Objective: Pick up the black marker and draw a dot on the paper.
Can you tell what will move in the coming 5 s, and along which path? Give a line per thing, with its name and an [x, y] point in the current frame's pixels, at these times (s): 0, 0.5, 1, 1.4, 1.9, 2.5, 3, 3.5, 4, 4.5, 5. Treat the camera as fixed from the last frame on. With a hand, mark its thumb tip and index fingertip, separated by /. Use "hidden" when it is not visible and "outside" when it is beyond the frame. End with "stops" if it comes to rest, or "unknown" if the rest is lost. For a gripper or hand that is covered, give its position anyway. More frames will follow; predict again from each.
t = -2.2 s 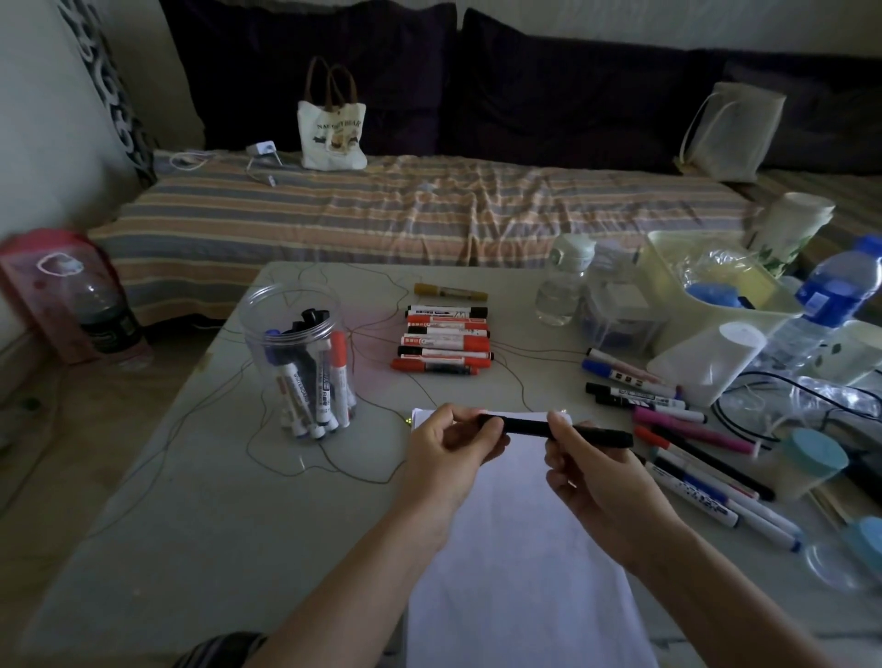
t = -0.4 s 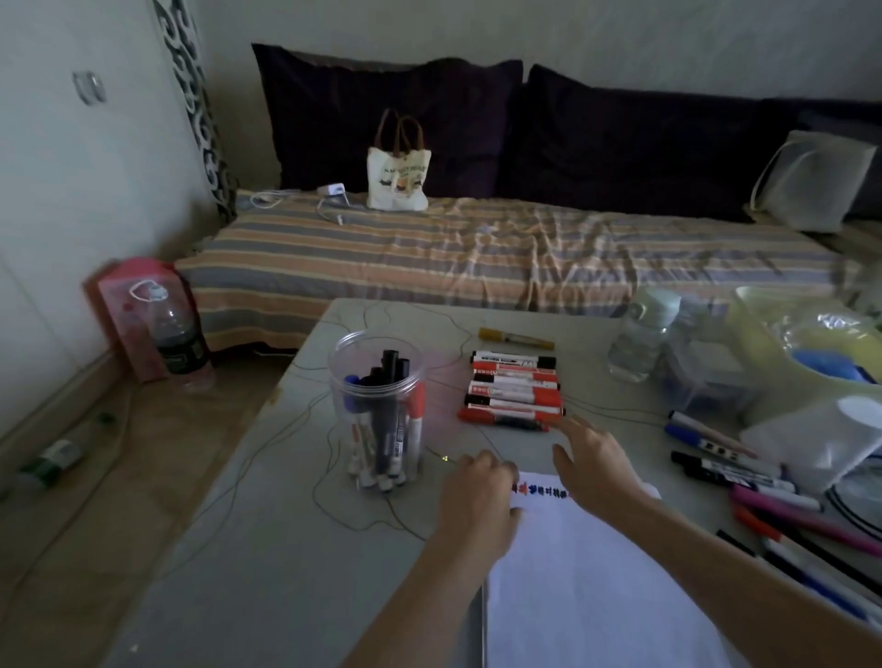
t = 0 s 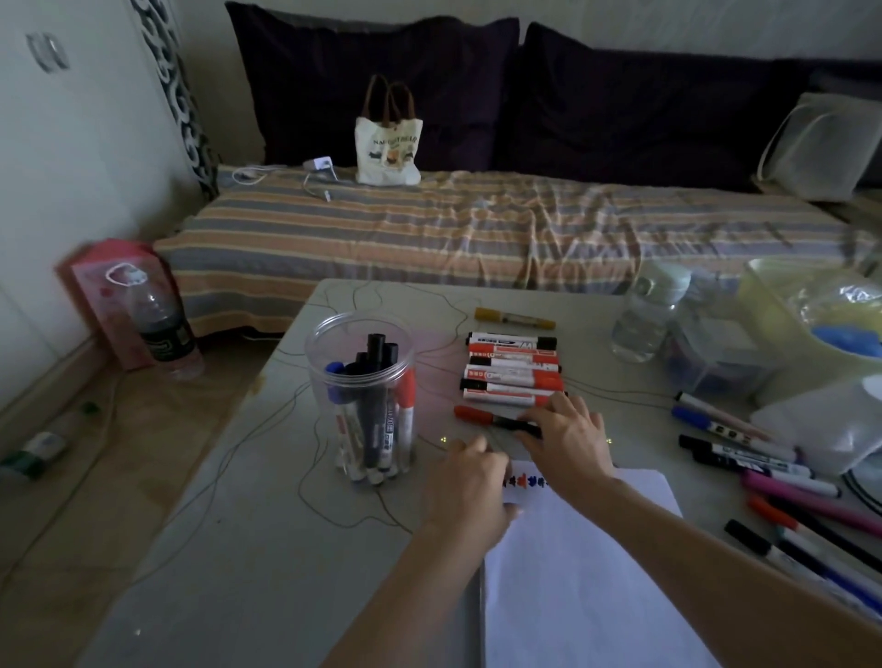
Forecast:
black marker with red cap: [504, 423] [600, 480] [664, 521] [746, 519] [751, 501] [663, 457] [657, 460] [663, 461] [661, 462] [697, 451] [789, 513]
left hand: [521, 493]/[501, 464] [531, 423]/[518, 413] [573, 445]/[587, 449] [509, 426]/[512, 436] [595, 531]/[593, 492] [592, 549]/[603, 499] [591, 549]/[603, 500] [592, 549]/[604, 501] [589, 548]/[601, 501] [531, 469]/[549, 442] [584, 479]/[583, 472]
right hand: [518, 427]/[520, 415] [603, 482]/[587, 498] [608, 491]/[593, 512] [668, 497]/[653, 473] [669, 465]/[661, 470] [609, 464]/[611, 472] [604, 472]/[605, 475] [608, 473]/[611, 475] [608, 472]/[608, 475] [625, 450]/[620, 451] [682, 473]/[667, 487]

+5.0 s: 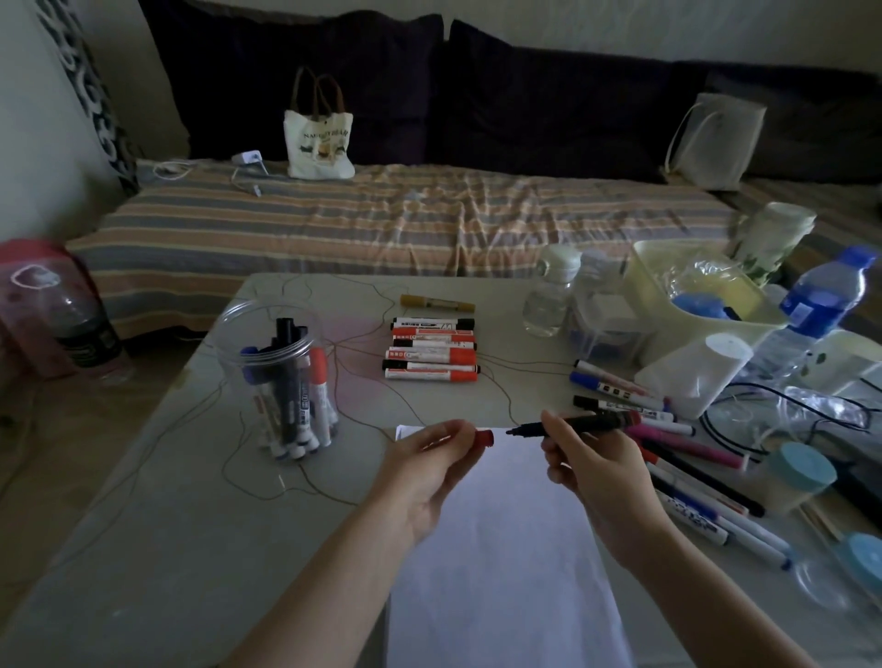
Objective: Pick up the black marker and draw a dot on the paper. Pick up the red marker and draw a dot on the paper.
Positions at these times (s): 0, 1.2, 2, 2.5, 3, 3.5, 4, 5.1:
black marker with red cap: [575, 424] [531, 434] [619, 477] hidden hidden hidden [673, 520] [673, 520]
white marker with red cap: [431, 375] [431, 375] [431, 375] [431, 375] [429, 383] [515, 380] [502, 438] [542, 441]
left hand: [473, 432]/[474, 426] [493, 419]/[482, 416] [491, 488]/[487, 439] [484, 492]/[485, 443] [447, 485]/[444, 443] [479, 438]/[462, 407] [459, 401]/[460, 392] [458, 432]/[463, 421]
right hand: [544, 416]/[538, 431] [525, 418]/[514, 430] [599, 475]/[613, 472] [576, 452]/[574, 436] [437, 385]/[434, 363] [505, 378]/[509, 388] [510, 454]/[505, 449] [547, 437]/[530, 403]

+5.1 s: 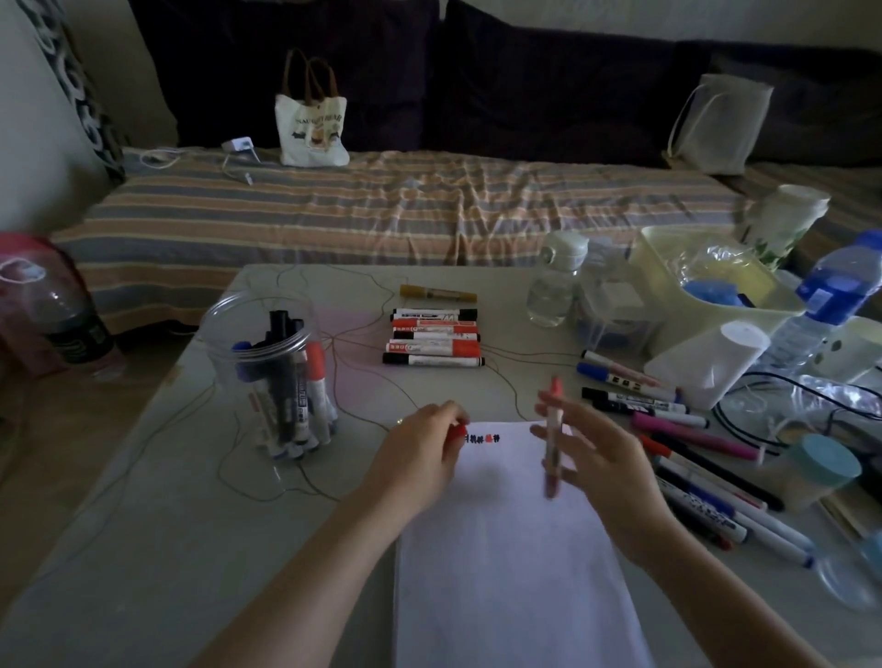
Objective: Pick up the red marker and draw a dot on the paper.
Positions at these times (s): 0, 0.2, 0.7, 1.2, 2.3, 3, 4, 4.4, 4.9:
white marker with red cap: [554, 438] [595, 389] [557, 416] [556, 414] [556, 415] [561, 392] [553, 419] [550, 427] [455, 412]
left hand: [464, 429]/[468, 417] [467, 438]/[481, 423] [485, 478]/[501, 455] [486, 478]/[504, 455] [489, 477]/[509, 450] [470, 430]/[466, 421] [483, 419]/[478, 422] [489, 421]/[483, 421] [416, 402]/[403, 377]
right hand: [558, 433]/[541, 398] [551, 409]/[542, 400] [517, 418]/[515, 430] [516, 423]/[518, 427] [517, 425]/[517, 431] [521, 410]/[527, 404] [525, 415]/[515, 425] [527, 421]/[517, 432] [480, 452]/[485, 441]

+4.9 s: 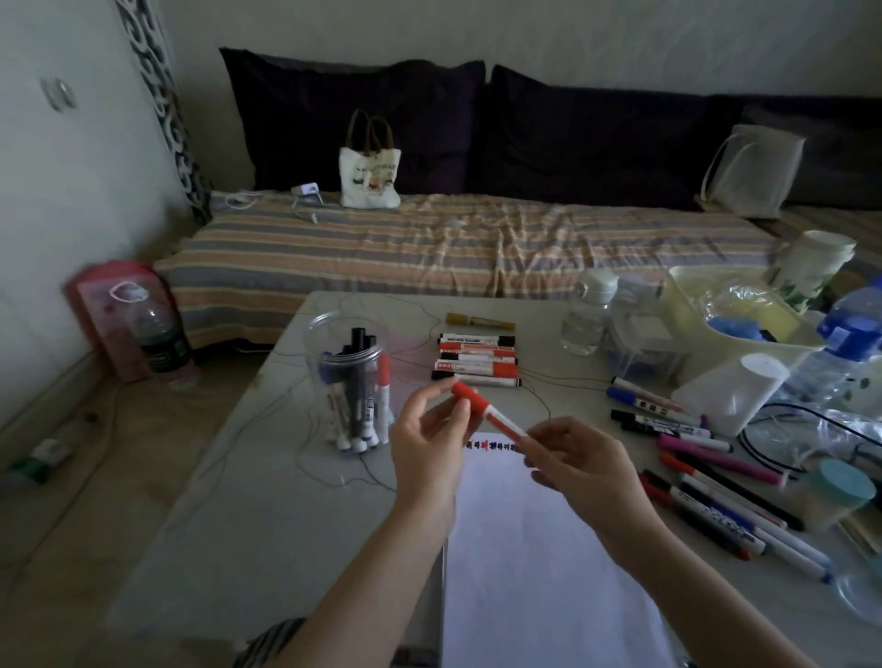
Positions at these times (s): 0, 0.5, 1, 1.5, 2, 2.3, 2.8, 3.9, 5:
white marker with red cap: [498, 419] [339, 317] [347, 355] [354, 389] stops
white marker with red cap and red label: [475, 368] [475, 368] [475, 368] [475, 368] [468, 368] [483, 334] [560, 441] [563, 455] [615, 435]
left hand: [469, 403]/[460, 383] [293, 287]/[272, 272] [377, 325]/[376, 308] [493, 461]/[492, 434] [498, 467]/[487, 440] [498, 466]/[488, 436] [520, 421]/[520, 419] [523, 422]/[526, 429] [523, 455]/[531, 437]
right hand: [521, 446]/[525, 438] [444, 403]/[443, 392] [488, 420]/[481, 414] [544, 419]/[537, 401] [479, 368]/[484, 360] [490, 348]/[498, 348] [573, 426]/[548, 436] [547, 450]/[539, 452] [608, 429]/[602, 411]

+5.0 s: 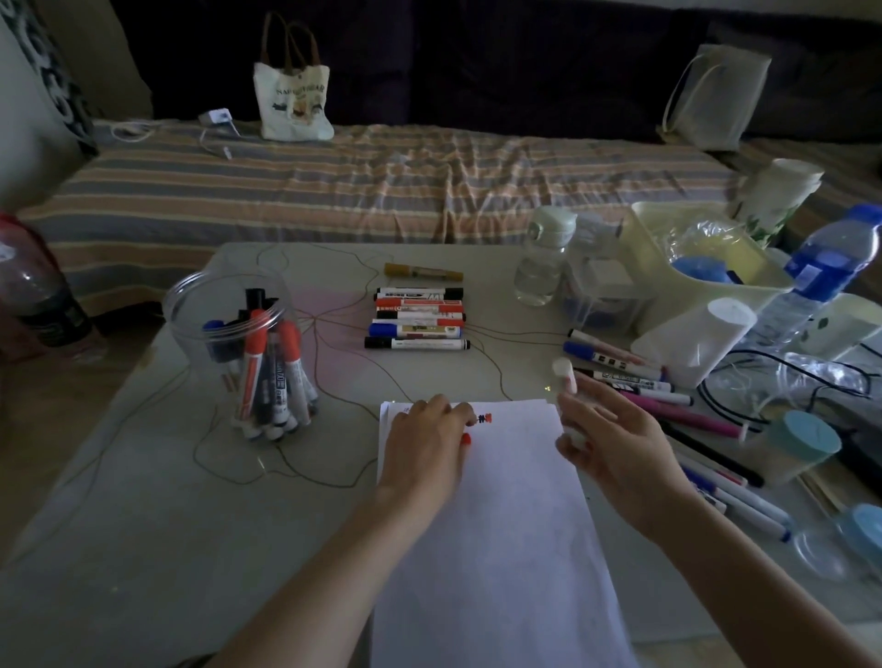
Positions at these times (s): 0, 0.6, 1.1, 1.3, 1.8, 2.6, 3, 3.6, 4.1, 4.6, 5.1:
white marker with red cap and red label: [571, 404] [545, 376] [540, 387] [541, 387] [548, 388] [559, 387] [599, 355] [562, 410] [517, 419] [453, 400] [292, 366]
left hand: [468, 429]/[478, 407] [472, 455]/[495, 432] [476, 456]/[498, 431] [477, 455]/[499, 430] [476, 457]/[499, 430] [474, 450]/[480, 416] [460, 402]/[458, 392] [449, 412]/[444, 410] [452, 403]/[442, 406] [391, 380]/[383, 367] [211, 348]/[172, 314]
right hand: [564, 397]/[556, 375] [507, 391]/[509, 400] [504, 400]/[508, 406] [506, 400]/[509, 407] [511, 399]/[513, 408] [522, 390]/[520, 401] [557, 345]/[551, 360] [532, 400]/[522, 414] [490, 410]/[490, 413] [516, 407]/[496, 419] [338, 441]/[353, 423]

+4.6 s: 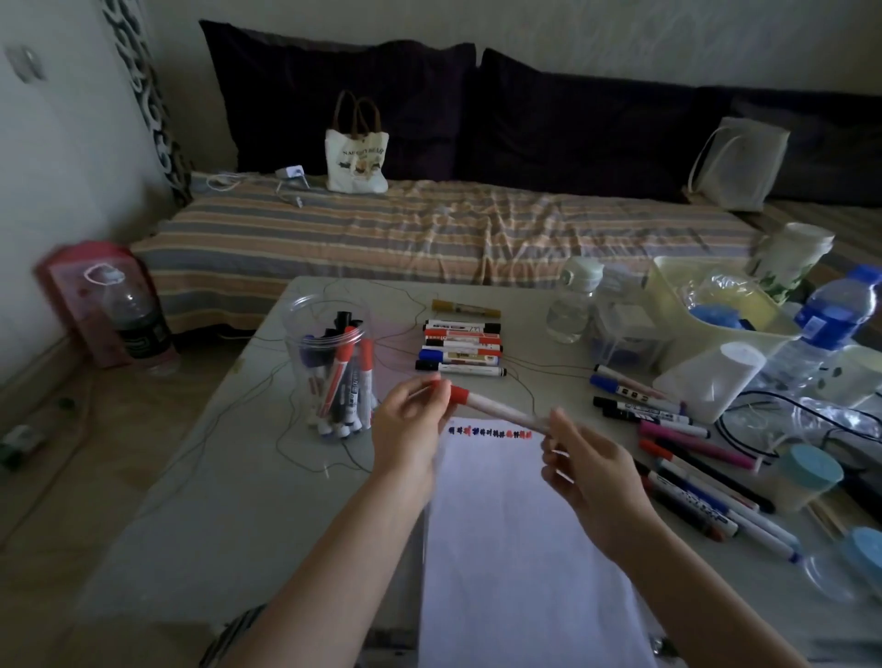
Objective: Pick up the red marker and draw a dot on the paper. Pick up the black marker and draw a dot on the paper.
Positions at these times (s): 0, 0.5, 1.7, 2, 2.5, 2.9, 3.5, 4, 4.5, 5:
white marker with red cap and red label: [496, 409] [381, 368] [327, 377] stops
white marker with black cap: [460, 369] [460, 369] [460, 369] [460, 369] [489, 364] [518, 426] [543, 439] [545, 433] [551, 457] [572, 447]
left hand: [448, 387]/[442, 377] [337, 346]/[318, 320] [480, 463]/[481, 437] [485, 470]/[479, 441] [490, 468]/[483, 433] [484, 385]/[492, 375] [512, 390]/[521, 385] [527, 402]/[516, 401] [514, 439]/[524, 442] [491, 456]/[490, 444]
right hand: [550, 413]/[532, 426] [413, 424]/[425, 413] [521, 402]/[513, 375] [483, 382]/[474, 351] [506, 379]/[510, 381] [534, 444]/[519, 442] [527, 421]/[517, 444] [541, 430]/[533, 426] [565, 464]/[555, 453] [564, 448]/[534, 423]

